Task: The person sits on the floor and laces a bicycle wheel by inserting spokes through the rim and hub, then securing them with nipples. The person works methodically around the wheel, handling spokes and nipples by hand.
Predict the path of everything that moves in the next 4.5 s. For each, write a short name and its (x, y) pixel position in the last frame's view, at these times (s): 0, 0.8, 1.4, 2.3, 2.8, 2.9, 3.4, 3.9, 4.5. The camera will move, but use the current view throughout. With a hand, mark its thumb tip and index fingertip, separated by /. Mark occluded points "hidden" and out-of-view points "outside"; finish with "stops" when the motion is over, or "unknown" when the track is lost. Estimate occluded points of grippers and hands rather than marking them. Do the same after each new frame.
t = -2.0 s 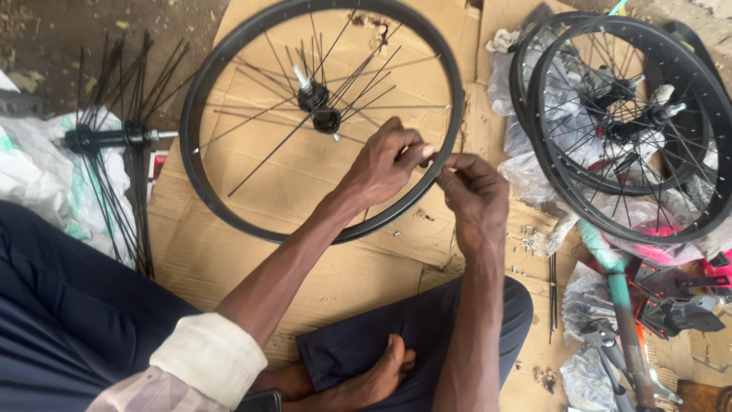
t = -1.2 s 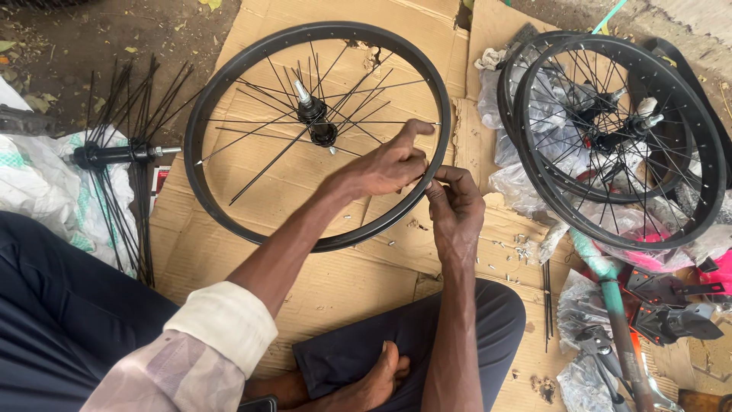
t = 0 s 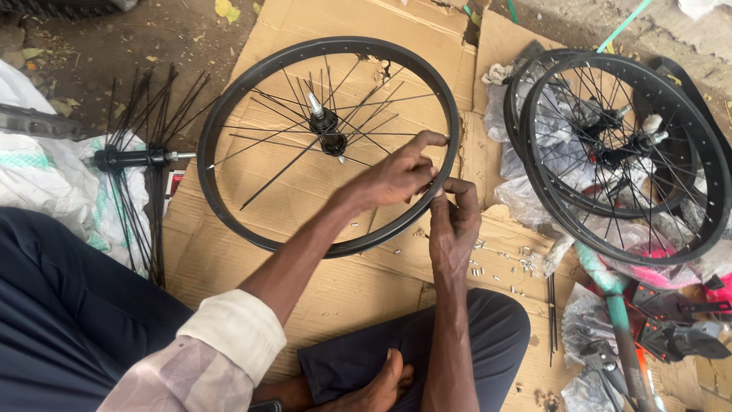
left hand: (432, 171)/(443, 146) (387, 178)/(392, 162) (333, 108)/(329, 86) (306, 147)/(307, 114) (298, 148)/(302, 149) (309, 150)/(307, 153) (358, 155)/(355, 155) (410, 209)/(359, 188) (424, 205)/(424, 205)
right hand: (436, 191)/(437, 187) (449, 181)/(451, 173) (444, 209)/(432, 207) (452, 184)/(444, 186) (437, 185)/(443, 182) (439, 185)/(444, 181) (441, 181)/(447, 174) (452, 179)/(452, 169) (463, 183)/(452, 176)

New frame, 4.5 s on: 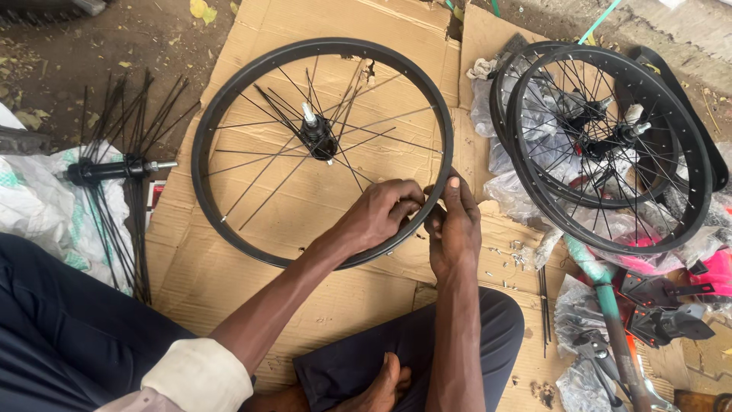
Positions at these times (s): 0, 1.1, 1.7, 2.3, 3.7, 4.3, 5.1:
left hand: (415, 206)/(416, 205) (412, 195)/(421, 187) (414, 195)/(419, 187) (415, 191)/(416, 185) (409, 199)/(410, 191) (407, 194)/(419, 171) (413, 190)/(421, 168)
right hand: (454, 182)/(442, 175) (436, 210)/(440, 201) (429, 208)/(438, 209) (426, 206)/(430, 201) (409, 210)/(413, 202) stops

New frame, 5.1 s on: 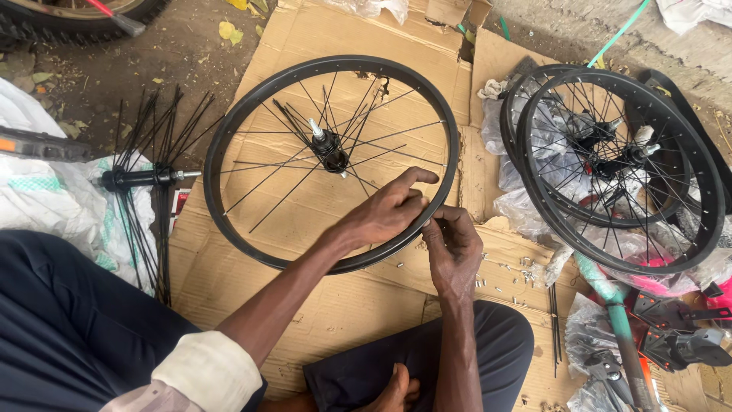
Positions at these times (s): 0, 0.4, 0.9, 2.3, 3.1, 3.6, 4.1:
left hand: (426, 204)/(434, 183) (427, 200)/(429, 184) (386, 222)/(381, 230) (415, 192)/(411, 198) (413, 194)/(409, 200) (411, 195)/(409, 200) (413, 197)/(393, 183)
right hand: (425, 221)/(428, 218) (422, 222)/(427, 218) (441, 214)/(457, 199) (433, 231)/(436, 231) (429, 233)/(435, 234) (429, 232)/(436, 233) (428, 230)/(430, 224)

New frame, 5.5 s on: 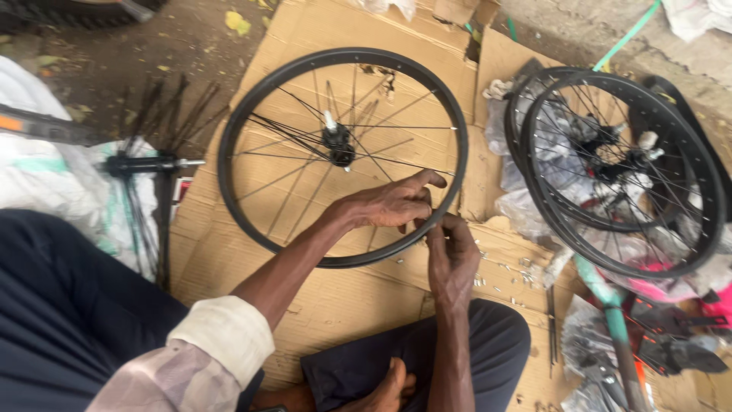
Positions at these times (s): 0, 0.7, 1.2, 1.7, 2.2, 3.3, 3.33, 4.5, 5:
left hand: (429, 213)/(440, 188) (385, 194)/(371, 160) (347, 127)/(340, 112) (342, 187)/(327, 156) (368, 191)/(357, 183) (404, 201)/(377, 197) (404, 200)/(377, 196) (368, 207)/(359, 182) (413, 237)/(417, 235)
right hand: (431, 226)/(432, 221) (434, 213)/(463, 202) (413, 238)/(397, 230) (434, 212)/(450, 203) (432, 210)/(446, 189) (457, 250)/(458, 240) (457, 251)/(456, 244) (456, 244)/(452, 237) (444, 241)/(447, 235)

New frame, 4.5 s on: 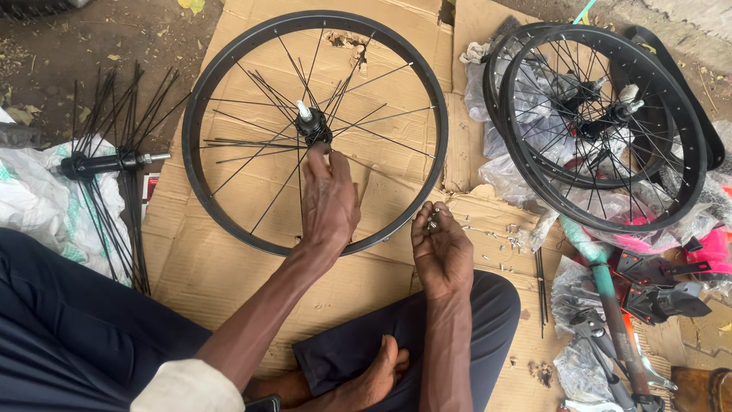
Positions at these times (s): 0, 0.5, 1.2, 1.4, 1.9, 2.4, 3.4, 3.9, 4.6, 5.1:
handful of silver spoke nipples: (432, 222) (426, 212) (425, 208) hidden hidden hidden hidden hidden hidden hidden
left hand: (351, 185)/(339, 159) (399, 212)/(403, 209) (400, 197)/(405, 188) (402, 198)/(406, 188) (402, 195)/(407, 188) (402, 197)/(406, 188) (403, 196)/(416, 178) (413, 179)/(420, 163) (408, 179)/(420, 147) (380, 171)/(348, 132)
right hand: (443, 215)/(439, 208) (431, 212)/(434, 206) (434, 211)/(432, 204) (427, 218)/(431, 201) (430, 211)/(431, 205) (419, 213)/(423, 207) (408, 208)/(412, 204) (407, 204)/(412, 197) (432, 211)/(430, 202) (403, 201)/(402, 206)

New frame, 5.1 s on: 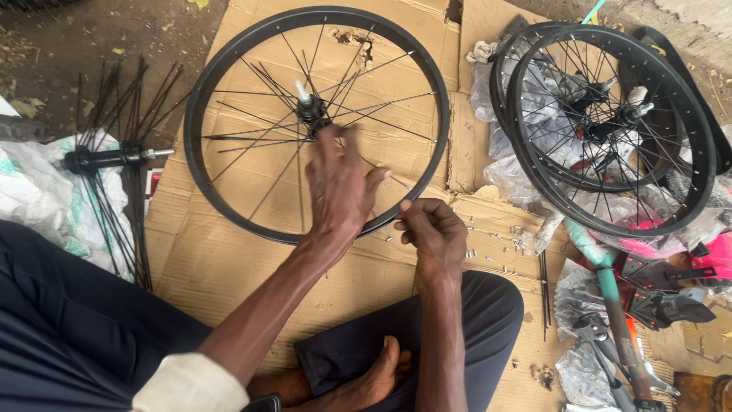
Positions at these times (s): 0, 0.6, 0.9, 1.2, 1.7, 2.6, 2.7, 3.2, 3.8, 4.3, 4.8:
left hand: (385, 171)/(353, 131) (400, 189)/(391, 192) (398, 183)/(390, 186) (401, 179)/(392, 184) (402, 181)/(396, 188) (393, 180)/(385, 174) (395, 178)/(383, 170) (394, 174)/(380, 163) (400, 195)/(412, 181) (403, 188)/(418, 163) (401, 184)/(417, 164)
right hand: (408, 201)/(406, 206) (447, 199)/(448, 193) (424, 220)/(427, 215) (411, 222)/(421, 226) (416, 223)/(425, 226) (411, 217)/(415, 216) (410, 216)/(413, 216) (410, 216)/(415, 208) (403, 204)/(410, 197) (401, 195)/(410, 196) (323, 274)/(331, 265)

